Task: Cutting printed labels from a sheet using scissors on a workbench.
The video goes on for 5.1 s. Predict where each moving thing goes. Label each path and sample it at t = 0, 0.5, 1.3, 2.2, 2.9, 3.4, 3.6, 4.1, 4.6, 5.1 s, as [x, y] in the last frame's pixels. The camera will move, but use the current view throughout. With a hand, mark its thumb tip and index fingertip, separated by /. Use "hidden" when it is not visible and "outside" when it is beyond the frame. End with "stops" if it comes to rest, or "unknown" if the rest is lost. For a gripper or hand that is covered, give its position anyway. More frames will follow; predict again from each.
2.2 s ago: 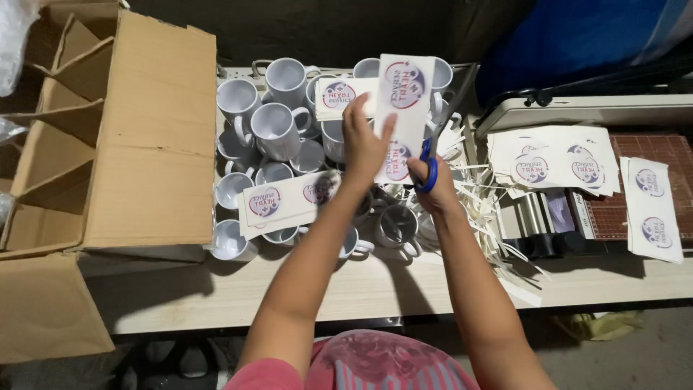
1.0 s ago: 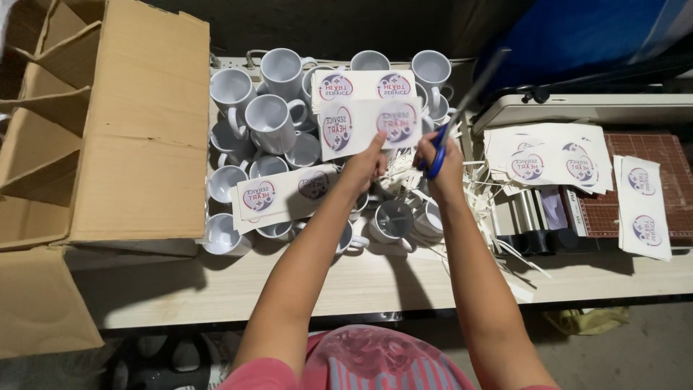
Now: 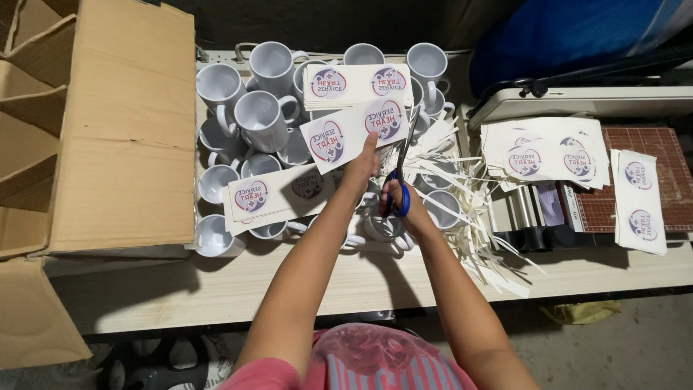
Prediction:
blue-handled scissors: [400, 171] [425, 165] [437, 160] [429, 156] [435, 161] [457, 140] [438, 142] [423, 168] [422, 164] [451, 79]
paper strip with two logos: [355, 131] [364, 122] [371, 133] [387, 149] [381, 160] [389, 129] [376, 130] [362, 118] [352, 116] [381, 85]
left hand: [374, 133]/[381, 145] [377, 132]/[371, 160] [378, 153]/[370, 170] [376, 141]/[374, 150] [372, 152]/[372, 161] [378, 160]/[375, 175] [384, 142]/[382, 166] [367, 132]/[362, 159] [360, 130]/[364, 146] [356, 96]/[361, 105]
right hand: [394, 181]/[384, 191] [425, 179]/[413, 187] [434, 178]/[428, 182] [426, 171]/[414, 175] [426, 178]/[427, 185] [429, 147]/[426, 148] [413, 156]/[412, 156] [424, 190]/[409, 187] [412, 178]/[412, 186] [424, 94]/[434, 93]

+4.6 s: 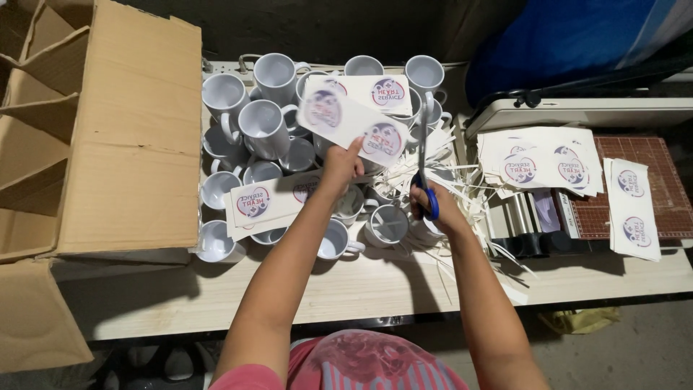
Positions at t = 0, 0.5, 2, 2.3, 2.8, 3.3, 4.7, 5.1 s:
blue-handled scissors: [422, 173] [451, 91] [348, 157] [349, 162] [345, 161] [344, 161] [435, 158] [432, 154]
paper strip with two logos: [353, 126] [381, 96] [369, 82] stops
paper strip with two logos: [279, 197] [279, 197] [279, 197] [279, 197] [282, 180] [282, 179] [368, 113] [368, 113]
left hand: [361, 139]/[365, 156] [357, 107]/[362, 115] [330, 198]/[317, 169] [336, 196]/[317, 168] [333, 195]/[316, 162] [333, 194]/[317, 164] [362, 130]/[370, 135] [361, 129]/[369, 136]
right hand: [412, 187]/[413, 196] [424, 106]/[434, 104] [344, 175]/[349, 167] [344, 180]/[346, 171] [336, 180]/[342, 173] [334, 181]/[337, 173] [445, 180]/[419, 175] [441, 176]/[423, 175]

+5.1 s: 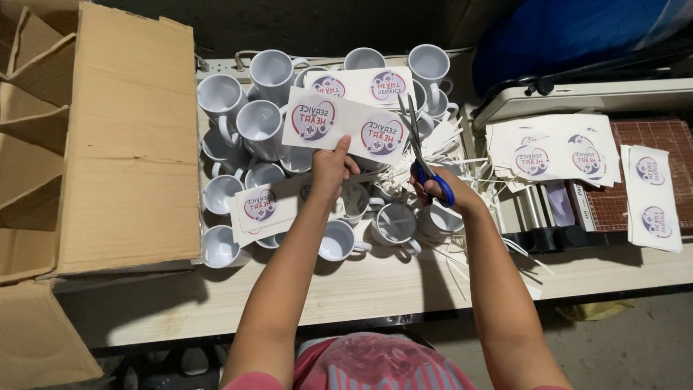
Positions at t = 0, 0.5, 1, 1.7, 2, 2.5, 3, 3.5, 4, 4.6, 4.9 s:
blue-handled scissors: [420, 161] [423, 164] [424, 162] [430, 169] [434, 155] [438, 145] [412, 179] [415, 175] [423, 175] [424, 162] [428, 167]
paper strip with two logos: [346, 127] [355, 131] [363, 156] [365, 167] [373, 197] [361, 148] [343, 129] [344, 132] [355, 136] [378, 155] [376, 158]
left hand: [347, 137]/[356, 144] [350, 144]/[350, 151] [353, 151]/[359, 159] [358, 163]/[358, 173] [368, 187]/[359, 191] [382, 169]/[384, 177] [357, 145]/[360, 159] [355, 147]/[355, 171] [356, 157]/[354, 174] [364, 153]/[366, 159] [364, 151]/[362, 165]
right hand: [429, 186]/[412, 182] [428, 188]/[418, 186] [435, 184]/[416, 184] [429, 192]/[423, 191] [424, 179]/[422, 173] [406, 161]/[409, 160] [408, 198]/[402, 197] [415, 199]/[407, 197] [416, 194]/[415, 198] [405, 183]/[407, 180] [429, 189]/[412, 183]

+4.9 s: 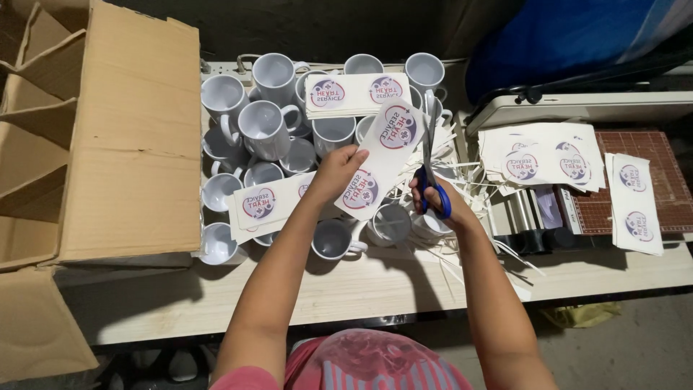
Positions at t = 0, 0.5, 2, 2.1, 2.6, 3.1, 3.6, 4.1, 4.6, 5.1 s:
blue-handled scissors: [428, 169] [430, 168] [413, 73] [409, 66] [406, 67] [404, 69] [405, 72] [383, 125] [324, 176] [325, 170]
paper strip with two logos: [378, 159] [373, 160] [357, 81] [356, 81] [353, 80] [352, 80] [353, 83] [346, 89] stops
left hand: [366, 152]/[364, 166] [362, 153]/[352, 167] [313, 91]/[308, 90] [312, 91]/[309, 92] [313, 92]/[303, 82] [312, 91]/[304, 83] [311, 92]/[304, 84] [290, 168]/[279, 160] [288, 197]/[271, 188] [267, 196]/[232, 190]
right hand: [429, 189]/[412, 185] [431, 190]/[419, 189] [400, 86]/[408, 86] [400, 88]/[406, 85] [400, 92]/[407, 87] [400, 94]/[408, 87] [401, 94]/[409, 87] [372, 123]/[380, 119] [330, 195]/[330, 183] [329, 189]/[333, 182]

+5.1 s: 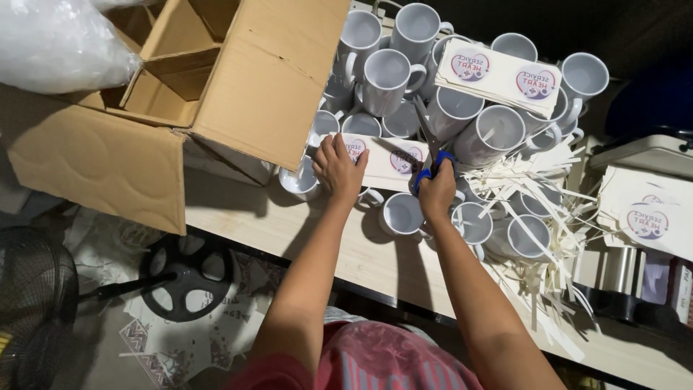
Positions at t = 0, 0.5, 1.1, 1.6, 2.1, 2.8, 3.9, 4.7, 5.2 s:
blue-handled scissors: [433, 149] [440, 155] [444, 151] [441, 153] [441, 154] [440, 153] [442, 157] [437, 158] [544, 147]
paper strip with two logos: [378, 157] [378, 157] [373, 153] [370, 154] [374, 154] [376, 153] [375, 155] [378, 154] [460, 118]
left hand: [366, 153]/[338, 135] [364, 153]/[344, 135] [393, 180]/[383, 156] [410, 179]/[401, 157] [405, 168]/[404, 162] [419, 152]/[407, 158] [412, 158]/[409, 158] [413, 155]/[408, 155] [450, 156]/[455, 163]
right hand: [428, 169]/[436, 165] [432, 170]/[437, 164] [423, 165]/[430, 160] [417, 164]/[428, 164] [420, 164]/[431, 163] [418, 166]/[425, 160] [421, 168]/[431, 164] [424, 169]/[431, 163] [514, 150]/[526, 141]

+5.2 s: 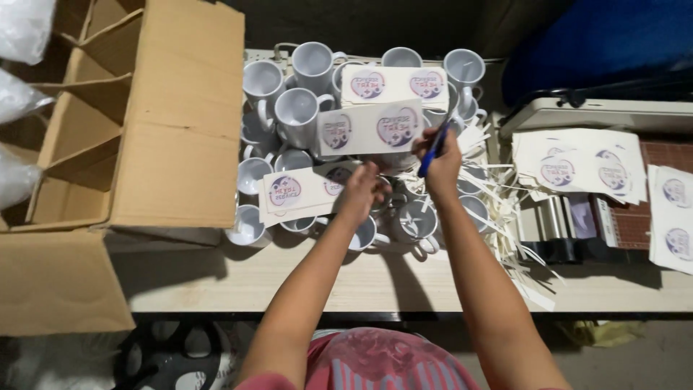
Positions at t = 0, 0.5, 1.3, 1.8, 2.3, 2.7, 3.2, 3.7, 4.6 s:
blue-handled scissors: [442, 134] [489, 134] [440, 175] [440, 174] [449, 187] [468, 185] [465, 185] [464, 188] [468, 170]
paper strip with two logos: [369, 129] [402, 132] [395, 127] [399, 132] [393, 132] [391, 136] [391, 137] [390, 133] [410, 158]
left hand: [370, 164]/[379, 169] [406, 145]/[405, 146] [399, 139]/[407, 150] [403, 146]/[411, 171] [392, 145]/[390, 162] [389, 147]/[386, 165] [389, 149]/[381, 171] [388, 145]/[387, 159] [395, 144]/[395, 155]
right hand: [420, 144]/[426, 134] [459, 158]/[467, 142] [434, 190]/[416, 187] [436, 188]/[416, 189] [451, 199]/[432, 202] [480, 207]/[458, 208] [477, 206]/[457, 209] [464, 211]/[463, 214] [467, 187]/[447, 186]

